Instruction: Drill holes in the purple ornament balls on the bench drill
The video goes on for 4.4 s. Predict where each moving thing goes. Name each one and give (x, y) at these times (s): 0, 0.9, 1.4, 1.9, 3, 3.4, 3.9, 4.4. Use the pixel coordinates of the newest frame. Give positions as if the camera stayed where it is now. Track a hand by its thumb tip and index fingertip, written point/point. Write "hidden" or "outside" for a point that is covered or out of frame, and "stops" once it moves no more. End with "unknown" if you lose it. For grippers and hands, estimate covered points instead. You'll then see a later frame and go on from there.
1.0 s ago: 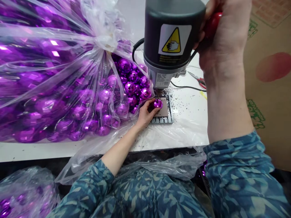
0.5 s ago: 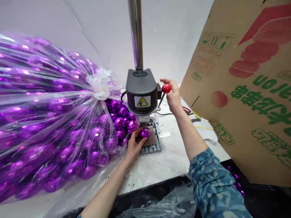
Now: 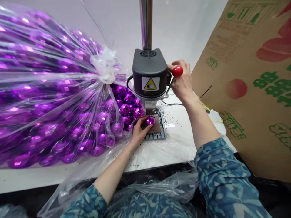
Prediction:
drill feed lever with red knob: (176, 73) (176, 73) (170, 85) (166, 95) (162, 103) (162, 103) (163, 103) (163, 105)
right hand: (165, 72)/(162, 73) (189, 47)/(175, 63) (176, 51)/(175, 69) (182, 60)/(170, 82) (175, 101)/(166, 98) (174, 109)/(175, 114) (172, 110)/(173, 117) (172, 112)/(172, 121)

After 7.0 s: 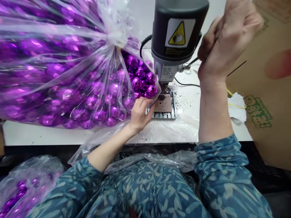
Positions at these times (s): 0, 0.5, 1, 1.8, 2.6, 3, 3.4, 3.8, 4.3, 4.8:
drill feed lever with red knob: (195, 61) (198, 58) (197, 59) (196, 60) (196, 60) (195, 60) (195, 60) (194, 63) (192, 67) (191, 68)
purple faceted ornament ball: hidden (147, 92) (155, 102) (158, 100) (161, 99) stops
left hand: (153, 107)/(154, 103) (149, 95)/(147, 85) (158, 106)/(152, 97) (158, 100)/(154, 94) (163, 102)/(158, 95) (166, 104)/(162, 96) (165, 102)/(160, 95) stops
right hand: outside/(223, 31) outside/(223, 36) outside/(224, 34) outside/(226, 29) outside/(223, 34) outside/(224, 33) outside/(219, 38) (232, 13)/(206, 52) (229, 57)/(206, 50) (212, 67)/(199, 90)

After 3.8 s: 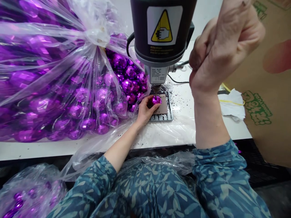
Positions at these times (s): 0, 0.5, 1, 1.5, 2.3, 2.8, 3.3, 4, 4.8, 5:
drill feed lever with red knob: (186, 63) (183, 69) (183, 69) (183, 72) (186, 62) (185, 61) (187, 61) stops
purple faceted ornament ball: (156, 101) (156, 100) (157, 100) (156, 100) (157, 147) (148, 153) hidden hidden hidden hidden
purple faceted ornament ball: hidden hidden hidden hidden hidden hidden (152, 113) (148, 103) (156, 101) (156, 100)
left hand: (160, 103)/(154, 96) (160, 104)/(154, 96) (160, 104)/(154, 96) (160, 104)/(154, 96) (161, 153)/(162, 142) (148, 138)/(152, 133) (155, 117)/(153, 106) (147, 103)/(146, 95) (159, 104)/(154, 96) (160, 104)/(154, 96)
right hand: outside/(199, 49) (227, 56)/(199, 47) (207, 70)/(194, 93) (198, 82)/(191, 100) outside/(210, 37) unknown

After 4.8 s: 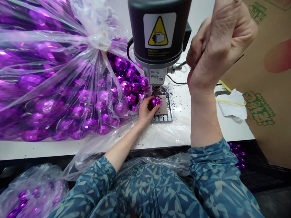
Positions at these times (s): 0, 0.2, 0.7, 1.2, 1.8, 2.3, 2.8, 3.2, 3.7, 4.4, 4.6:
drill feed lever with red knob: (184, 64) (183, 63) (180, 67) (180, 70) (180, 72) (180, 67) (182, 66) (179, 64) stops
purple faceted ornament ball: (156, 102) (156, 101) (156, 101) (157, 101) (157, 101) (157, 101) (152, 156) hidden hidden hidden hidden
purple faceted ornament ball: hidden hidden hidden hidden hidden hidden hidden hidden hidden (155, 118) (152, 111)
left hand: (159, 105)/(154, 97) (160, 105)/(154, 97) (159, 105)/(153, 97) (159, 105)/(153, 97) (160, 104)/(154, 97) (160, 104)/(153, 97) (156, 164)/(161, 156) (146, 134)/(151, 131) (146, 92)/(149, 84) (153, 115)/(152, 108) (148, 108)/(150, 105)

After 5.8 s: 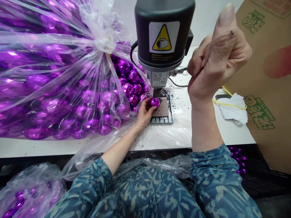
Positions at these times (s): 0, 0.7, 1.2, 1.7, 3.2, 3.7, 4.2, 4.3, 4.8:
drill feed lever with red knob: (185, 69) (182, 72) (181, 74) (182, 77) (183, 68) (184, 68) (185, 68) stops
purple faceted ornament ball: hidden hidden hidden hidden hidden (155, 112) (151, 108) (148, 106) (151, 104)
left hand: (156, 105)/(151, 98) (162, 108)/(155, 99) (161, 108)/(155, 100) (161, 108)/(155, 100) (133, 92)/(138, 84) (146, 106)/(157, 108) (152, 109)/(148, 101) (150, 106)/(145, 100) (154, 107)/(145, 101)

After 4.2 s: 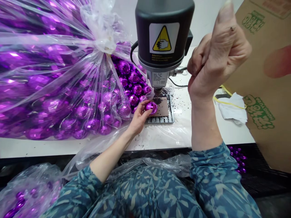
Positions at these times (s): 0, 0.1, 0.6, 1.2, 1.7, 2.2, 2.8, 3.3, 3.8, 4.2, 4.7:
drill feed lever with red knob: (185, 68) (185, 69) (187, 69) (188, 69) (189, 68) (187, 67) (186, 69) (184, 72) (183, 75) (183, 76) (184, 69)
purple faceted ornament ball: (151, 108) (148, 106) (151, 104) (152, 104) (156, 104) (158, 105) (158, 104) (158, 104) (158, 104) (158, 104) (159, 151)
left hand: (152, 109)/(148, 101) (150, 106)/(145, 100) (154, 107)/(145, 101) (154, 108)/(147, 103) (160, 108)/(151, 101) (161, 109)/(154, 101) (161, 108)/(154, 100) (161, 109)/(154, 100) (161, 109)/(154, 100) (161, 109)/(154, 100) (161, 161)/(166, 150)
right hand: (241, 18)/(194, 26) (238, 19)/(200, 17) (255, 7)/(194, 51) unknown

